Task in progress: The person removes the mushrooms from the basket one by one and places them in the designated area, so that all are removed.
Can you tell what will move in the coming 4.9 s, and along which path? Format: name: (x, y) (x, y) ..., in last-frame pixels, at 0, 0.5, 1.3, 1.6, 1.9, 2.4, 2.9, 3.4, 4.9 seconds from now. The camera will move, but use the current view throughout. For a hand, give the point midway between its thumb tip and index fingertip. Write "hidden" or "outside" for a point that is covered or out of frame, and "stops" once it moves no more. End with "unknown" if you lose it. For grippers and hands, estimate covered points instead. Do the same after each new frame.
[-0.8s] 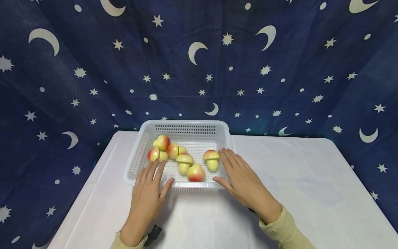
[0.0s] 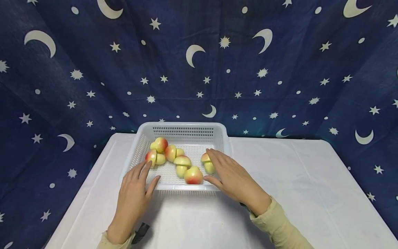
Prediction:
left hand: (155, 171) (145, 164) (135, 156) (131, 157) stops
right hand: (207, 164) (201, 161) (195, 155) (194, 153) (191, 152) (188, 155) (183, 155) (181, 158) (183, 165)

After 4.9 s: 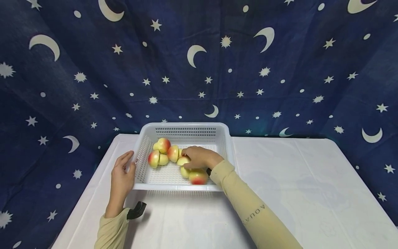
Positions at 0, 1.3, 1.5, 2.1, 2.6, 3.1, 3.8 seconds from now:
yellow and red toy mushroom: (185, 165) (186, 163) (188, 163) (196, 160) (205, 156) (216, 154) (226, 152)
right hand: (185, 165) (187, 162) (188, 161) (196, 158) (205, 156) (217, 153) (227, 149)

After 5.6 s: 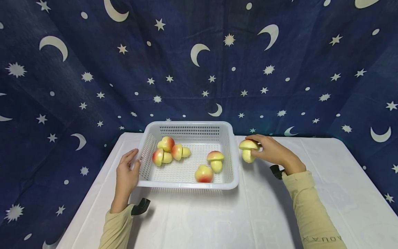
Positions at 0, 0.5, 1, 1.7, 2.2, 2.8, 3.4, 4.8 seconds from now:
right hand: (250, 146) (252, 146) (251, 146) (253, 145) (253, 143) (249, 139) (239, 136) (216, 138)

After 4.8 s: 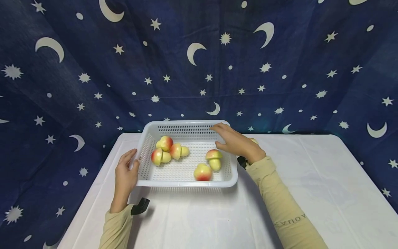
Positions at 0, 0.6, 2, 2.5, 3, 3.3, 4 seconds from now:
right hand: (214, 136) (205, 138) (189, 144) (185, 145) (181, 145) (179, 146) (177, 149)

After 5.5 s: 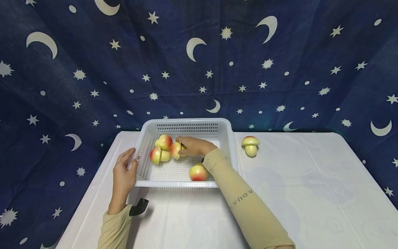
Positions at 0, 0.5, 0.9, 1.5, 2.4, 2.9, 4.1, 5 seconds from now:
yellow and red toy mushroom: (178, 150) (179, 147) (183, 146) (191, 143) (203, 142) (213, 139) (231, 134) (246, 135)
right hand: (178, 151) (180, 149) (184, 147) (192, 144) (204, 144) (215, 139) (234, 135) (248, 136)

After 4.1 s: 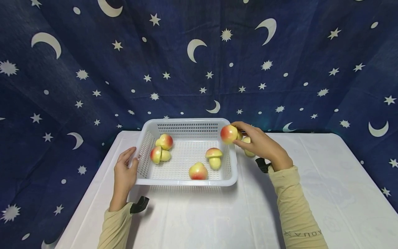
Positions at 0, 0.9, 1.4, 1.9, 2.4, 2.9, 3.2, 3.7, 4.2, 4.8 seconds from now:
yellow and red toy mushroom: (230, 134) (245, 135) (251, 137) (257, 138) (263, 137) (267, 140) (268, 142) (268, 144) (268, 144) (265, 145)
right hand: (233, 135) (247, 135) (255, 137) (261, 138) (269, 137) (272, 138) (273, 139) (275, 140) (276, 140) (277, 138)

